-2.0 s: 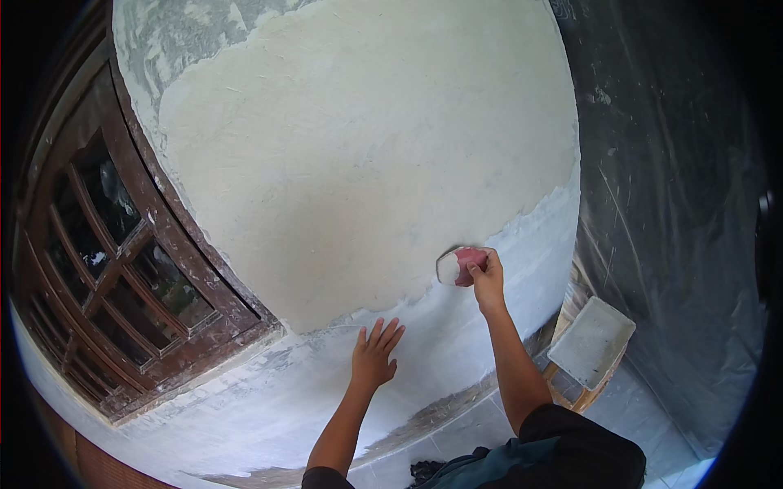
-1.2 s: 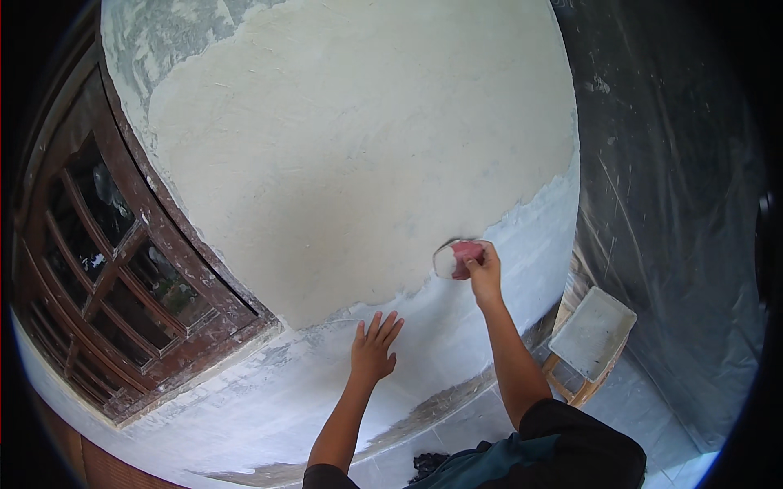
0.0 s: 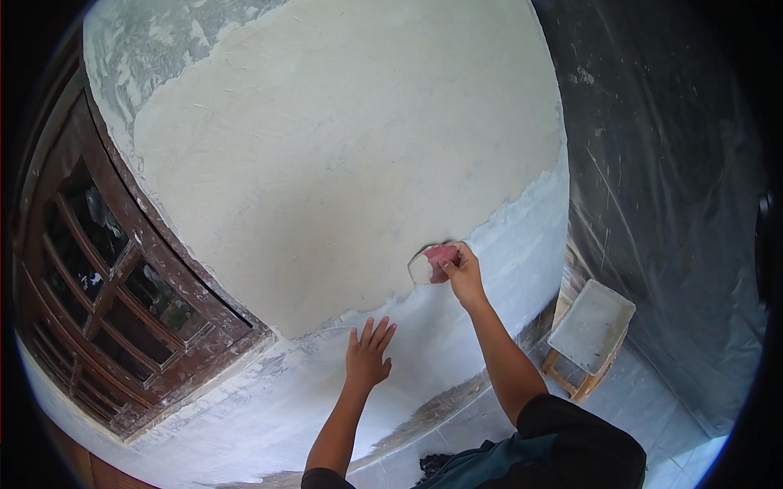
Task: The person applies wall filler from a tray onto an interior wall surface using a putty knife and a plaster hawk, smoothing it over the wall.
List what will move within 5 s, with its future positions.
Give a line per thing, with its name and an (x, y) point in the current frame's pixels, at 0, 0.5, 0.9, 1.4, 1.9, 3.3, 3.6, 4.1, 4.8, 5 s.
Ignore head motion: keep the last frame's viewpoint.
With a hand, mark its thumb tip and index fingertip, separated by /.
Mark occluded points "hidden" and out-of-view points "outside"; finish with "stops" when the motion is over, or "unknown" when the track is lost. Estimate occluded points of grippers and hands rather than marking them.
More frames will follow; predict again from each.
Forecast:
red plastic putty scraper: (433, 264) (453, 257) (415, 271) (443, 263) (449, 260) (469, 275) (488, 295) (522, 321) (544, 350) (551, 358)
right hand: (444, 260)/(445, 249) (458, 255)/(460, 244) (424, 270)/(427, 257) (450, 258)/(452, 248) (454, 257)/(456, 246) (476, 269)/(476, 262) (498, 293)/(498, 287) (531, 319)/(530, 314) (550, 349)/(549, 344) (558, 355)/(557, 351)

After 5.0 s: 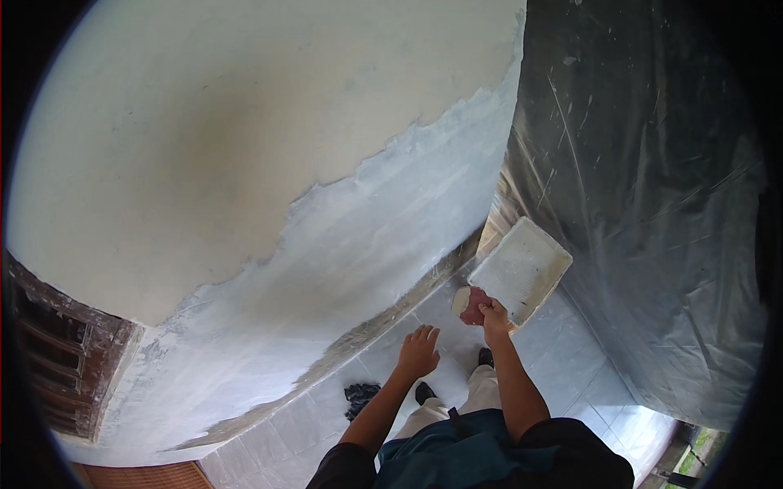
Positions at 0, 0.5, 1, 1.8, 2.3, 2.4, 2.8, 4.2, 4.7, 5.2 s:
red plastic putty scraper: (471, 304) (520, 297) (552, 263) (548, 265) (549, 272) (549, 273) (548, 279) (516, 286) stops
left hand: (436, 353)/(438, 330) (479, 339)/(479, 318) (495, 329)/(493, 310) (507, 325)/(506, 306) (506, 330)/(505, 312) (505, 332)/(504, 313) unknown
right hand: (479, 303)/(479, 297) (526, 296)/(525, 293) (555, 264)/(553, 261) (547, 261)/(549, 265) (550, 267)/(551, 270) (550, 267)/(552, 271) (548, 270)/(551, 278) (521, 281)/(522, 278) (516, 278)/(516, 276) (514, 285)/(512, 280)

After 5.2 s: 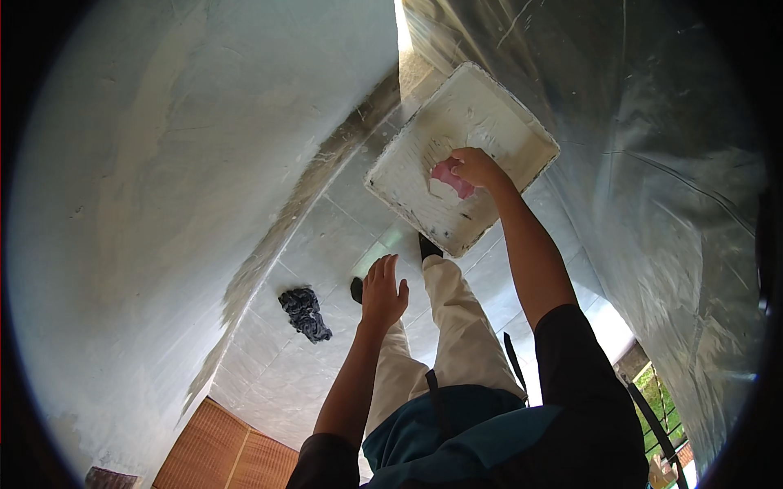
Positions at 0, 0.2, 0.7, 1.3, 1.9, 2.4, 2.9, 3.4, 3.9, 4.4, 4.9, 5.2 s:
red plastic putty scraper: (450, 176) (450, 186) (452, 214) (358, 210) (148, 288) (69, 349) (71, 350) (64, 367) (58, 337) (63, 323) (89, 339) (53, 396)
right hand: (455, 173)/(452, 161) (454, 181)/(452, 169) (456, 205)/(457, 196) (369, 199)/(358, 185) (148, 288)/(137, 253) (83, 362)/(51, 326) (94, 358)/(95, 365) (95, 374)/(93, 391) (84, 347)/(82, 363) (86, 334)/(82, 348) (120, 350)/(113, 361) (68, 398)/(58, 408)

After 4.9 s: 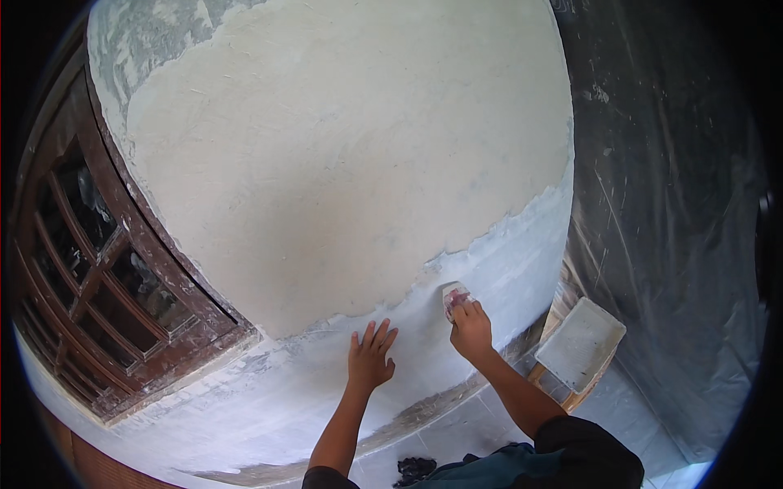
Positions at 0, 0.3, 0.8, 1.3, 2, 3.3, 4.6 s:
red plastic putty scraper: (456, 300) (451, 276) (453, 253) (448, 263) (448, 259) (434, 267) (447, 259)
right hand: (458, 319)/(456, 317) (465, 285)/(460, 278) (456, 255)/(457, 243) (453, 259)/(456, 247) (457, 254)/(458, 244) (443, 264)/(445, 254) (457, 253)/(461, 245)

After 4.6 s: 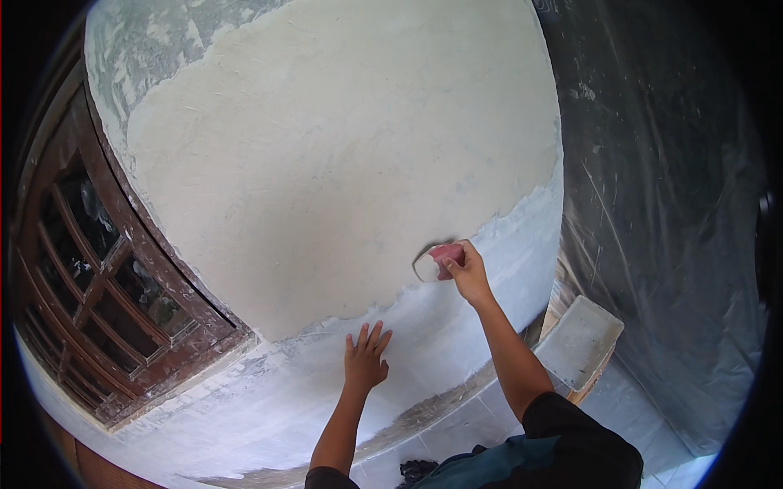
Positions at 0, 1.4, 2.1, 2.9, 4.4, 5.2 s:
red plastic putty scraper: (438, 262) (428, 263) (434, 267) (454, 260) (451, 265) (444, 269)

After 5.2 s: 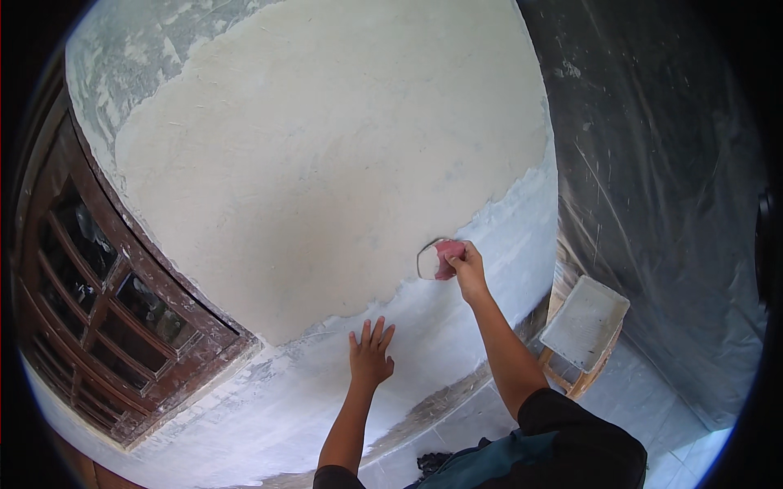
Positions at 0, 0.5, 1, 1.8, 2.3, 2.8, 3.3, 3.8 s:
red plastic putty scraper: (442, 259) (471, 280) (506, 306) (533, 352) (569, 368) (590, 349) (620, 319) (616, 322)
left hand: (388, 359)/(392, 326) (389, 360)/(392, 326) (455, 361)/(462, 334) (502, 398)/(506, 381) (521, 407)/(523, 391) (542, 398)/(542, 382) (571, 374)/(571, 358) (570, 375)/(567, 361)
right hand: (450, 255)/(451, 247) (482, 276)/(481, 272) (516, 303)/(513, 300) (540, 351)/(539, 346) (574, 367)/(574, 362) (599, 346)/(600, 346) (622, 311)/(624, 319) (619, 322)/(619, 323)

